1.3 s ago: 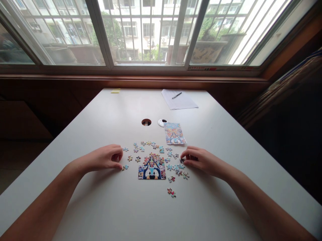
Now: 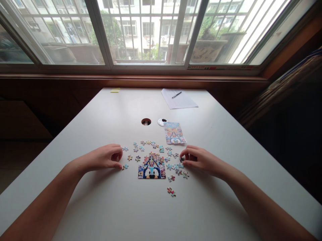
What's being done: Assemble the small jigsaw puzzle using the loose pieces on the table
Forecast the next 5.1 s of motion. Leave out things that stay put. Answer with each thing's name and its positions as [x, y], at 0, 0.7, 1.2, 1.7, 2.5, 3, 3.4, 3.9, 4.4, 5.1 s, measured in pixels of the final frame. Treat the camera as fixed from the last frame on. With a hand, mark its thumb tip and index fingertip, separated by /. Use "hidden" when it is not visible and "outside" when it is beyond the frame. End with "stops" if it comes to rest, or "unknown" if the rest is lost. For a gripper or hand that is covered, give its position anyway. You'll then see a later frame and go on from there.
small dark multicolored jigsaw piece: [181, 159] [182, 157] [183, 156] [178, 157] [141, 162] stops
left hand: [122, 166]/[116, 161] [122, 166]/[116, 161] [121, 166]/[116, 161] [121, 165]/[117, 162] [126, 171]/[135, 173] [126, 170]/[137, 171] [125, 169]/[137, 169] [128, 172]/[140, 171] [129, 169]/[139, 167] [132, 163]/[138, 161]
right hand: [183, 162]/[182, 160] [184, 157]/[183, 158] [184, 158]/[185, 157] [180, 156]/[182, 157] [144, 160]/[141, 161] [143, 159]/[139, 160] [144, 155]/[141, 157] [155, 175]/[150, 154] [170, 179]/[165, 153] [171, 178]/[166, 153]

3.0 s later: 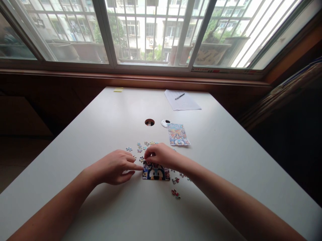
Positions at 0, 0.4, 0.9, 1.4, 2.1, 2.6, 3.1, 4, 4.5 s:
left hand: [131, 171]/[142, 172] [131, 170]/[143, 170] [133, 173]/[145, 172] [134, 170]/[145, 168] [137, 164]/[144, 162] [145, 162]/[146, 160] stops
right hand: [149, 160]/[144, 161] [150, 156]/[147, 158] [161, 177]/[156, 156] [176, 182]/[171, 155] [177, 180]/[172, 154] [172, 183]/[165, 163] stops

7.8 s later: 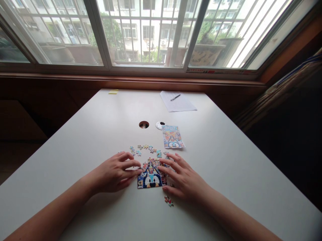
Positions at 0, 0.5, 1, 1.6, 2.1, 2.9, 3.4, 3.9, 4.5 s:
left hand: [133, 176]/[144, 173] [133, 176]/[143, 173] [124, 162]/[128, 163] [125, 165]/[129, 167] [128, 169]/[136, 168] [129, 170]/[140, 167] [129, 169]/[140, 167] [129, 169]/[139, 167] [131, 171]/[144, 169]

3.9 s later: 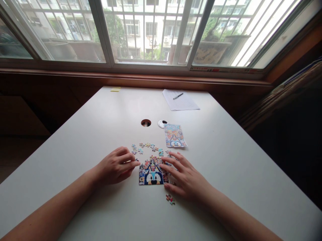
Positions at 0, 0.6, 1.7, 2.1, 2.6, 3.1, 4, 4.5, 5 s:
small dark multicolored jigsaw piece: [142, 167] [142, 167] [142, 167] [142, 167] [142, 166] [142, 166] [140, 160] [138, 158] [141, 162]
left hand: [131, 166]/[141, 164] [133, 169]/[146, 167] [129, 159]/[138, 159] [130, 160]/[138, 160] [140, 172]/[143, 163] [141, 170]/[142, 164] [138, 161]/[145, 159] [138, 156]/[140, 153] [139, 161]/[140, 160]

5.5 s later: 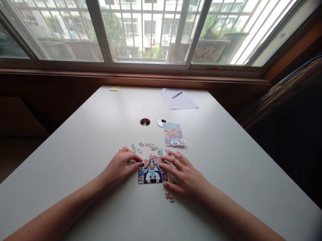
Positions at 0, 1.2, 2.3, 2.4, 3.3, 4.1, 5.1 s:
small dark multicolored jigsaw piece: [142, 164] [141, 164] [142, 165] [142, 165] [127, 150] [121, 158] [120, 159]
left hand: [141, 163]/[143, 163] [137, 161]/[142, 163] [140, 163]/[142, 164] [140, 163]/[142, 164] [126, 147]/[124, 145] [121, 154]/[121, 151] [121, 155]/[121, 153]

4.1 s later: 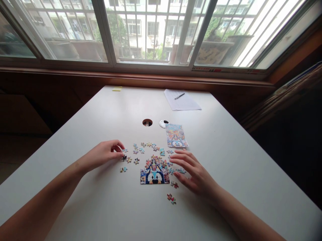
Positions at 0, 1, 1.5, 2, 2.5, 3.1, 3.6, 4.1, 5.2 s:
left hand: [124, 154]/[124, 151] [124, 154]/[124, 152] [115, 142]/[114, 142] [119, 147]/[120, 145] [121, 150]/[123, 149] stops
right hand: [177, 173]/[171, 163] [176, 172]/[170, 164] [177, 171]/[171, 162] [182, 164]/[176, 158] stops

